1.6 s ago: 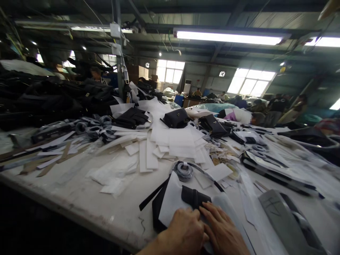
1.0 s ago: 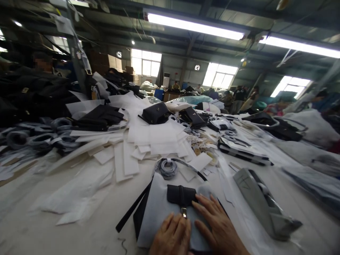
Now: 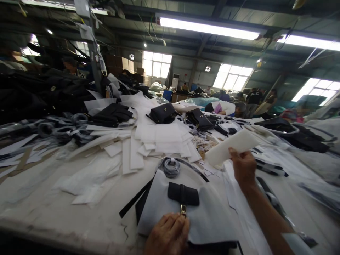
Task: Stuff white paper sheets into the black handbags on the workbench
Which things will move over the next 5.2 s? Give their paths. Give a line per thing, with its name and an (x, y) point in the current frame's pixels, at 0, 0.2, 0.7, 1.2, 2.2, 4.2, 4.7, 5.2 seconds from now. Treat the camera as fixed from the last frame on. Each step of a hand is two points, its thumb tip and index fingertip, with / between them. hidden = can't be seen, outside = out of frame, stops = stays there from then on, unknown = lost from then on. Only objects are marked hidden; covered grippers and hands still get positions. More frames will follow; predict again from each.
wide white foam pad: (232, 147) (211, 169) (194, 213) (186, 210) (182, 214) (182, 209) (185, 205) (183, 205)
narrow white foam strip: hidden hidden hidden hidden hidden hidden (198, 254) (203, 234)
left hand: (186, 234)/(191, 221) (186, 235)/(192, 222) (185, 239)/(190, 225) (184, 242)/(190, 227) (179, 233)/(186, 218) (181, 228)/(194, 222) (185, 221)/(190, 220) (187, 231)/(193, 217)
right hand: (229, 146)/(233, 149) (207, 176)/(206, 174) (207, 218)/(189, 203) (196, 221)/(181, 206) (193, 237)/(185, 211) unknown

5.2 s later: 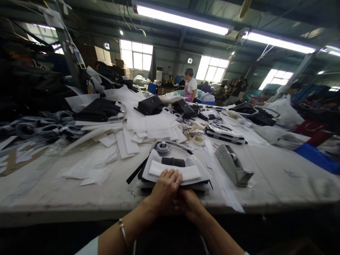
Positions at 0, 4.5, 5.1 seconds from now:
black handbag with white protective cover: (173, 170) (171, 153) (171, 162)
wide white foam pad: (174, 171) (169, 144) (167, 157)
narrow white foam strip: (189, 184) (173, 156) (186, 171)
long translucent paper band: hidden (193, 176) (200, 189)
left hand: (178, 185)/(181, 176) (161, 159)/(160, 150) (170, 168)/(178, 158)

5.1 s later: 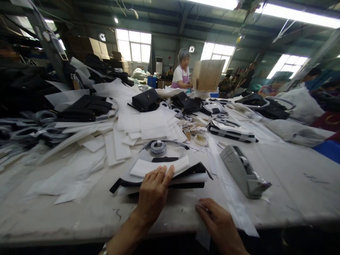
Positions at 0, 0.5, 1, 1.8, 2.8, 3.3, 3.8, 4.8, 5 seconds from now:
wide white foam pad: (160, 167) (167, 178) stops
long translucent paper band: (202, 220) (202, 192) (182, 147) (193, 170) (185, 172) (183, 172) (187, 175) (190, 183) (189, 183)
left hand: (164, 181)/(174, 168) (174, 194)/(180, 181) (175, 194)/(180, 182) (173, 195)/(179, 184) (179, 197)/(186, 185) (180, 198)/(187, 186) (179, 198)/(190, 190) (183, 201)/(192, 199) (185, 201)/(192, 196)
right hand: (197, 207)/(196, 211) (204, 184)/(203, 190) (177, 149)/(182, 150) (190, 182)/(185, 183) (169, 160)/(173, 164) (177, 164)/(177, 163) (181, 169)/(184, 165) (211, 228)/(204, 221) (212, 235)/(200, 224)

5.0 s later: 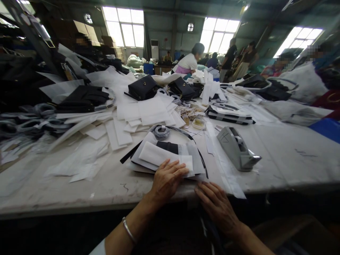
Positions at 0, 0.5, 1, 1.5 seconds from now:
long translucent paper band: (184, 157) (184, 190) (190, 180) (188, 177)
left hand: (183, 175)/(189, 171) (181, 172)/(187, 172) (181, 173)/(185, 174) (180, 177)/(185, 179)
right hand: (207, 200)/(196, 192) (194, 196)/(185, 197) (196, 181)/(188, 182) (194, 177)/(185, 178)

